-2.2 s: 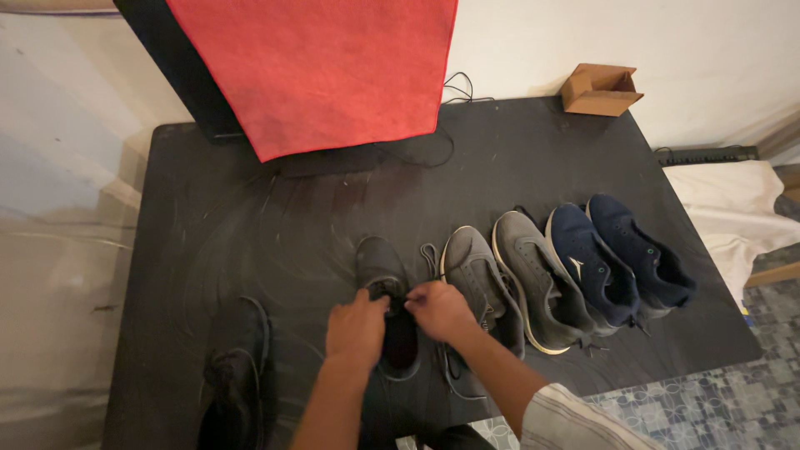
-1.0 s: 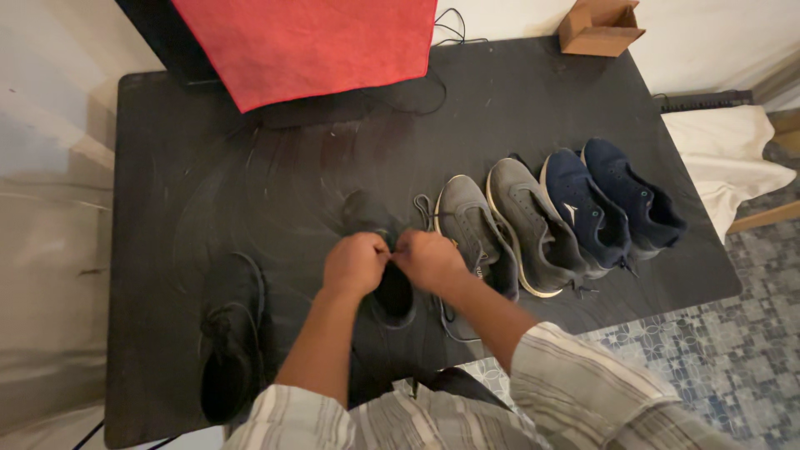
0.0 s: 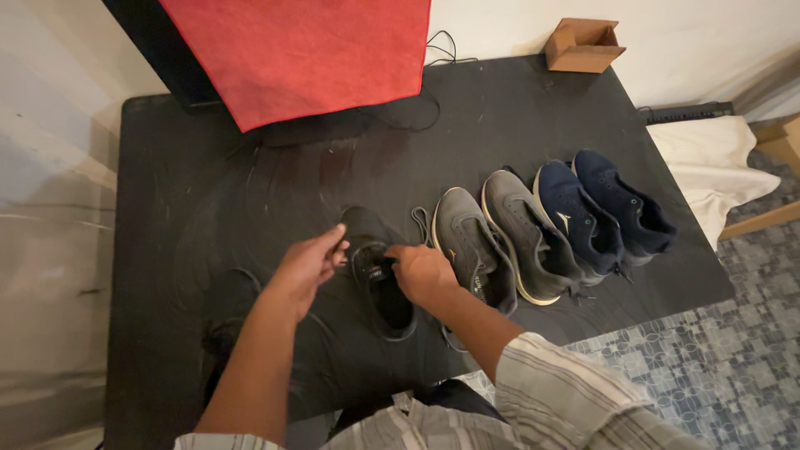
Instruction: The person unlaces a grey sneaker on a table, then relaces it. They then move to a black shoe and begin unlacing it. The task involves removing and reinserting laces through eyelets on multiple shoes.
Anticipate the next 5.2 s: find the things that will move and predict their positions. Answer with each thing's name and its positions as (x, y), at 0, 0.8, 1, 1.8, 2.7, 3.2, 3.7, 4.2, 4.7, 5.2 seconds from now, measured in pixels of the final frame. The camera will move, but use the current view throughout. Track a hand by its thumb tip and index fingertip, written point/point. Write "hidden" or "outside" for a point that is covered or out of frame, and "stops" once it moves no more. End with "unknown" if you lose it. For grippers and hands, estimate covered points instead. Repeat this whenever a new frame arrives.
black shoe: (380, 274) (384, 271) (382, 269) (384, 271) (360, 272) (360, 272) (360, 272) (352, 277) (355, 286) (358, 275)
black shoelace: (356, 251) (355, 241) (342, 228) (367, 220) (383, 203) (367, 292) (364, 268) (349, 267) (348, 273) (359, 260)
left hand: (341, 235)/(345, 249) (323, 216)/(332, 219) (317, 213)/(323, 216) (364, 179)/(375, 185) (368, 176)/(382, 177) (345, 248)/(349, 248) (336, 273)/(334, 265) (346, 287)/(328, 276) (368, 292)/(344, 260) (363, 296)/(339, 248)
right hand: (394, 265)/(390, 253) (398, 262)/(395, 252) (397, 261)/(396, 253) (409, 298)/(421, 281) (375, 220)/(375, 226) (397, 379)/(412, 371) (434, 302)/(446, 306) (361, 267)/(345, 256) (353, 278)/(343, 273) (366, 264)/(358, 249)

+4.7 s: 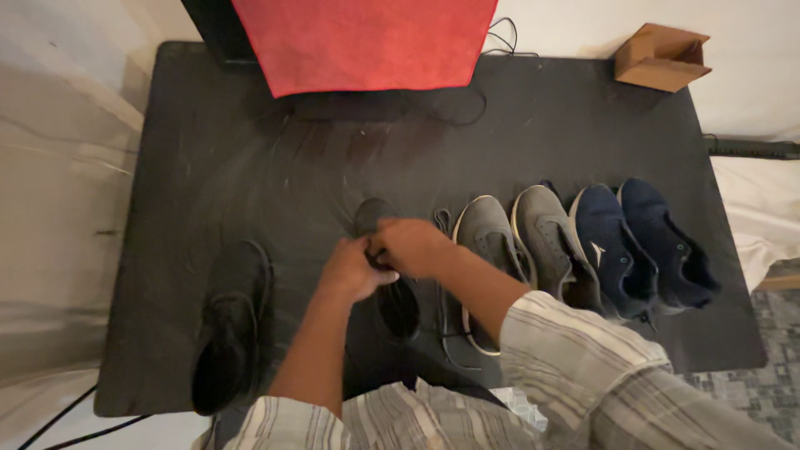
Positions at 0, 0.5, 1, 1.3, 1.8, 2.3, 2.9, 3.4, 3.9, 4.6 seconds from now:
black shoe: (390, 273) (394, 260) (404, 252) (405, 255) (410, 265) (430, 279) stops
black shoelace: (379, 257) (392, 247) (401, 242) (402, 244) (404, 248) (403, 251) (411, 237) (416, 227) (402, 238) (453, 222)
left hand: (396, 279)/(376, 244) (390, 282)/(373, 232) (392, 261)/(384, 229) (393, 262)/(389, 234) (398, 266)/(395, 241) (399, 251)/(396, 241) (391, 238)/(388, 238) (417, 207)/(418, 209) (375, 194)/(378, 198) (434, 243)/(443, 238)
right hand: (383, 263)/(374, 257) (398, 252)/(392, 235) (408, 248)/(407, 242) (410, 242)/(410, 237) (403, 238)/(406, 234) (403, 244)/(402, 228) (423, 223)/(420, 219) (421, 191)/(418, 169) (423, 223)/(415, 227) (481, 154)/(465, 145)

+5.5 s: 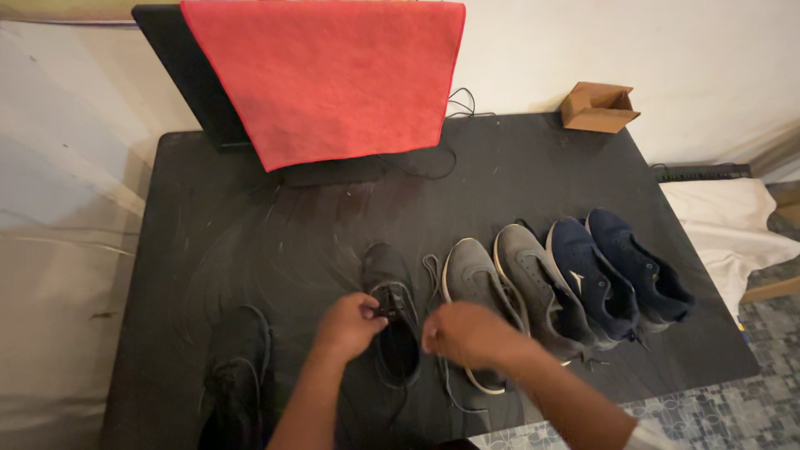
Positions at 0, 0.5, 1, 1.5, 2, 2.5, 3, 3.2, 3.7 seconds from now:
black shoe: (392, 316) (392, 316) (391, 323) (377, 328) (378, 323) (382, 339) (377, 327) stops
black shoelace: (398, 312) (399, 309) (379, 308) (375, 310) (373, 304) (368, 299) (368, 297) (360, 291) (366, 266)
left hand: (384, 323)/(373, 305) (370, 313)/(372, 306) (370, 318)/(369, 297) (382, 322)/(371, 303) (371, 311)/(364, 304) (362, 293)/(357, 281) (355, 305)/(346, 304) (342, 270)/(338, 269) (358, 248)/(349, 247)
right hand: (432, 347)/(434, 349) (446, 326)/(451, 326) (392, 312)/(381, 304) (384, 309)/(382, 306) (379, 302)/(378, 300) (366, 315)/(368, 305) (366, 279)/(370, 276) (371, 279)/(372, 277) (376, 275)/(375, 276)

